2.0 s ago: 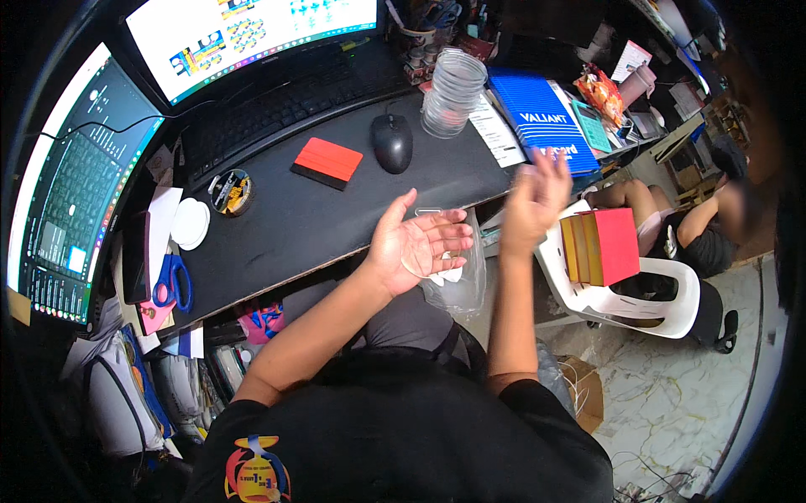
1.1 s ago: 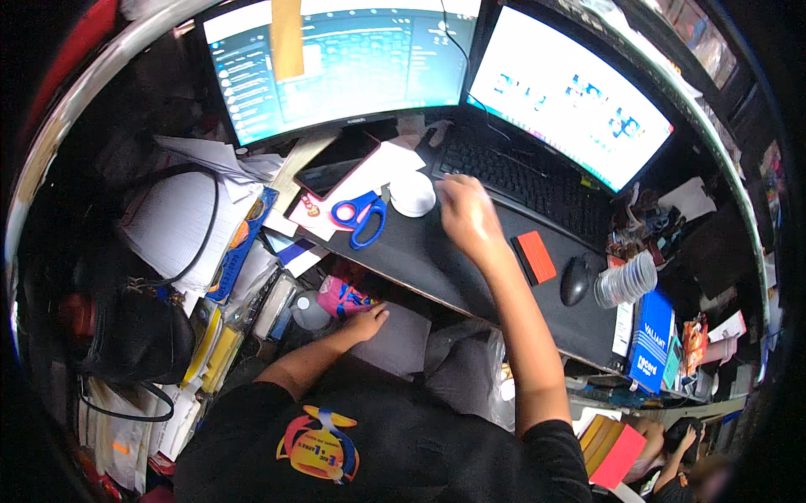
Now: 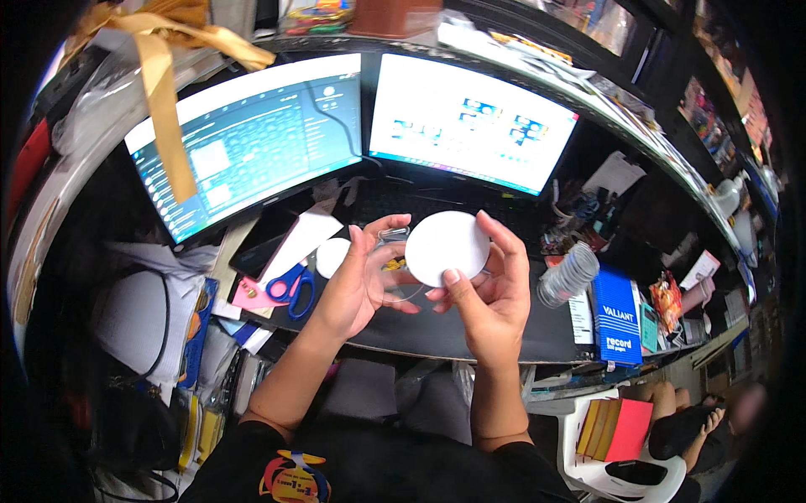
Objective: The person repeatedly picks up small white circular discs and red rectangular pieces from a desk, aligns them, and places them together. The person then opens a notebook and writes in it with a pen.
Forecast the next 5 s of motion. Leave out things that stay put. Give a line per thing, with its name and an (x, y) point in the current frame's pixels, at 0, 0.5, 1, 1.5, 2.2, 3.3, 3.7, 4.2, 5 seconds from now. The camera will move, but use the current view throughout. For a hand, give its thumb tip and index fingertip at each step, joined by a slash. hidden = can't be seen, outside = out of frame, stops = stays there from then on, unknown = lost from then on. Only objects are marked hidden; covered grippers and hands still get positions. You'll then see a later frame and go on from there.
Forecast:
clear round acrylic medal: (395, 267) (454, 275) (469, 303) (470, 307) (472, 306) (474, 298) (478, 291) (487, 301) (489, 308)
white round sticker sheet: (447, 249) (494, 286) (500, 298) (486, 308) (479, 311) (470, 305) (477, 302) (487, 305) (490, 312)
left hand: (356, 226)/(401, 217) (475, 302)/(471, 222) (490, 325)/(486, 262) (486, 330)/(489, 271) (480, 334)/(482, 270) (477, 309)/(469, 279) (468, 287)/(467, 263) (467, 287)/(467, 267) (467, 293)/(472, 272)
right hand: (447, 270)/(484, 214) (506, 295)/(533, 288) (514, 301)/(528, 296) (496, 310)/(517, 283) (489, 312)/(513, 285) (486, 316)/(508, 282) (492, 305)/(493, 300) (517, 309)/(514, 294) (521, 319)/(518, 304)

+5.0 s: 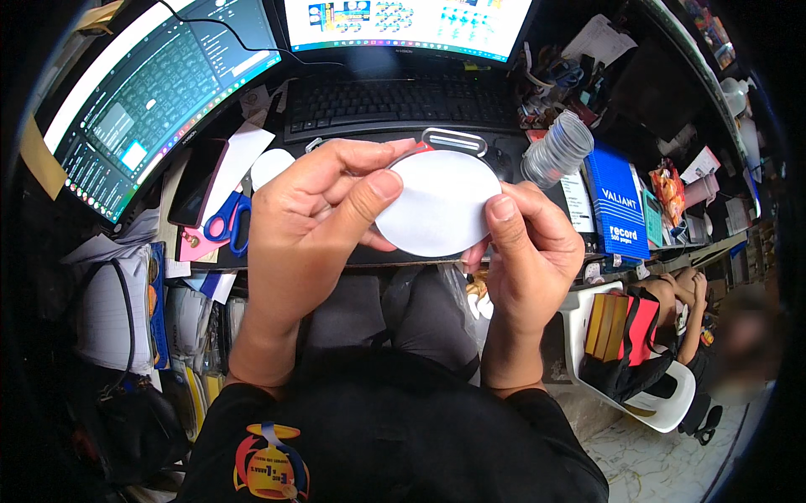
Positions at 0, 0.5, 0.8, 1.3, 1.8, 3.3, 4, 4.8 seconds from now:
clear round acrylic medal: (438, 196) (439, 198) (439, 195) (434, 191) (457, 203) (399, 221) stops
white round sticker sheet: (438, 202) (436, 202) (437, 198) (430, 194) (447, 211) (414, 225) (434, 267) (441, 296)
red rectangular squeegee: (422, 147) (422, 147) (422, 147) (422, 147) (422, 147) (390, 245) (399, 183) (417, 173)
left hand: (393, 176)/(403, 145) (392, 175)/(402, 144) (391, 171)/(403, 142) (389, 165)/(402, 137) (422, 187)/(430, 166) (391, 203)/(386, 199) (388, 241)/(380, 233) (413, 281)/(403, 276)
right hand: (492, 208)/(486, 185) (492, 208)/(486, 186) (495, 201)/(483, 182) (489, 195)/(476, 180) (430, 181)/(456, 166) (415, 260)/(403, 243) (423, 200)/(409, 177) (438, 245)/(443, 200)

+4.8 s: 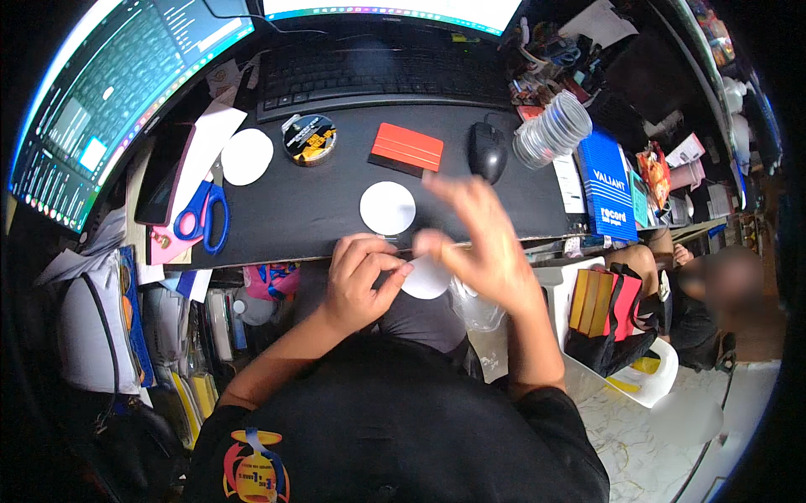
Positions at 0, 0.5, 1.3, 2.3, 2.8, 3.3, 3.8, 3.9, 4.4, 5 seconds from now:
clear round acrylic medal: (388, 209) (393, 226) (307, 130) (311, 134) (299, 141) (299, 141) (299, 141) (299, 141) (299, 141) (302, 132)
white round sticker sheet: (426, 275) (464, 278) (464, 278) (464, 278) hidden hidden hidden hidden hidden hidden
red rectangular squeegee: (407, 150) (407, 150) (407, 150) (407, 150) (425, 156) (413, 250) (201, 176) (193, 178) (195, 189) (195, 189)
blue Valiant record book: (607, 184) (607, 184) (608, 184) (654, 232) (626, 263) (557, 235) (440, 234) (427, 235) (443, 213) (431, 208)
Dreamers Cup ribbon bookmark: hidden hidden hidden hidden hidden hidden hidden (435, 356) (417, 315) (402, 304)
left hand: (407, 270)/(397, 266) (396, 262)/(408, 220) (319, 147)/(307, 101) (315, 160)/(310, 123) (402, 205)/(428, 127) (404, 268)/(441, 243) (209, 189)/(196, 157) (229, 181)/(202, 149) (399, 221)/(396, 185) (301, 148)/(304, 131)
right hand: (435, 232)/(440, 183) (502, 276)/(507, 247) (613, 230)/(620, 242) (675, 296)/(669, 277) (667, 326)/(655, 311) (616, 308)/(596, 286) (503, 314)/(494, 281) (487, 319)/(484, 282) (469, 290)/(472, 259) (455, 270)/(453, 242)

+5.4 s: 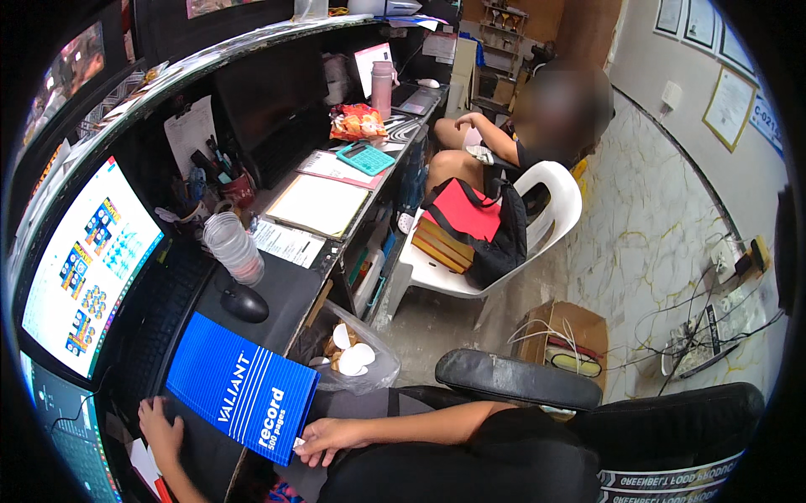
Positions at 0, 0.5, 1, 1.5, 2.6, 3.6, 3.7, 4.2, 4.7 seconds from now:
blue Valiant record book: (242, 387) (243, 385) (219, 413) (226, 421) (247, 421) (242, 405) (247, 393) (248, 393) (244, 404)
Dreamers Cup ribbon bookmark: (300, 445) (262, 441) (220, 432) (230, 413) (261, 361) stops
left hand: (176, 419)/(163, 405) (214, 393)/(194, 381) (152, 459)/(159, 439) (203, 466)/(157, 453) (229, 480)/(184, 461) (225, 463)/(189, 443) (224, 455)/(196, 435) (222, 443)/(214, 438) (227, 442)/(228, 444)
right hand: (297, 445)/(299, 450) (302, 413)/(312, 431) (273, 483)/(271, 477) (297, 441)/(301, 438) (232, 360)/(226, 340) (173, 279)/(183, 253) (180, 289)/(180, 261) (172, 296)/(179, 284) (141, 332)/(146, 333)

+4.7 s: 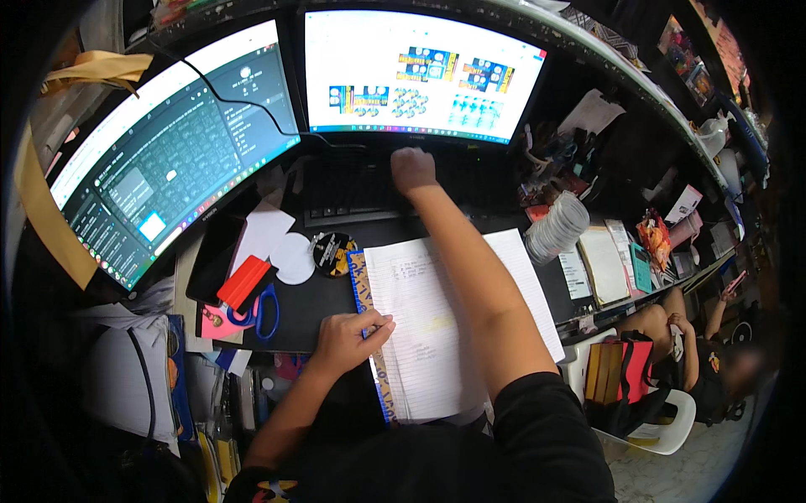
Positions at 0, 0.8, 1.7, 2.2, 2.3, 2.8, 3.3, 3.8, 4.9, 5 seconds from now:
blue Valiant record book: (447, 324) (454, 336) (448, 335) (455, 330) (454, 329) (460, 328) (464, 329) (463, 326) (465, 332) (466, 332)
black pen: hidden (470, 180) (480, 346) (469, 390) (468, 390) (582, 393) (484, 376) (463, 388) stops
left hand: (389, 325)/(382, 325) (398, 341)/(391, 340) (399, 351)/(371, 300) (403, 359)/(376, 305) (403, 358)/(374, 305) (398, 358)/(374, 301) (380, 355)/(366, 296) (380, 363)/(367, 302) (390, 359)/(380, 301) (391, 362)/(381, 303)
right hand: (397, 163)/(397, 167) (447, 210)/(453, 199) (427, 355)/(448, 349) (444, 418)/(452, 375) (444, 409)/(451, 374) (578, 361)/(589, 364) (447, 408)/(469, 373) (429, 429)/(451, 378) (436, 420)/(450, 372) (430, 426)/(444, 377)

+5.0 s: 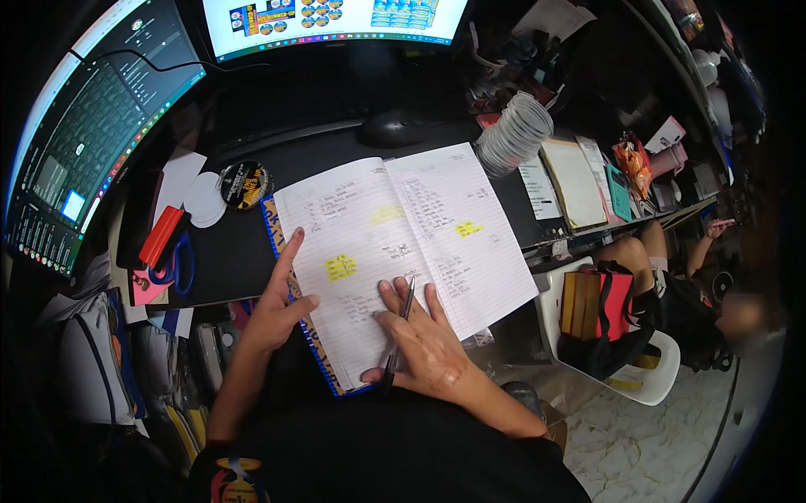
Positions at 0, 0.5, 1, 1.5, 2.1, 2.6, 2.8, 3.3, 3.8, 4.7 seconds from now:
black pen: (399, 332) (399, 332) (471, 327) (444, 330) (481, 291) (412, 329) (454, 330) (473, 278) (496, 199) (517, 186)
left hand: (317, 303)/(302, 235) (318, 306)/(298, 234) (318, 301)/(290, 230) (327, 299)/(324, 251) (327, 298)/(321, 244) (325, 290)/(305, 229) (323, 288)/(293, 225) (327, 286)/(322, 242) (326, 286)/(319, 243) (388, 262)/(402, 224)
right hand: (370, 377)/(380, 318) (371, 361)/(383, 319) (453, 302)/(461, 300) (402, 356)/(417, 331) (448, 294)/(479, 261) (390, 347)/(400, 329) (427, 318)/(441, 318) (501, 282)/(461, 239) (467, 172)/(455, 165) (457, 196)/(479, 190)

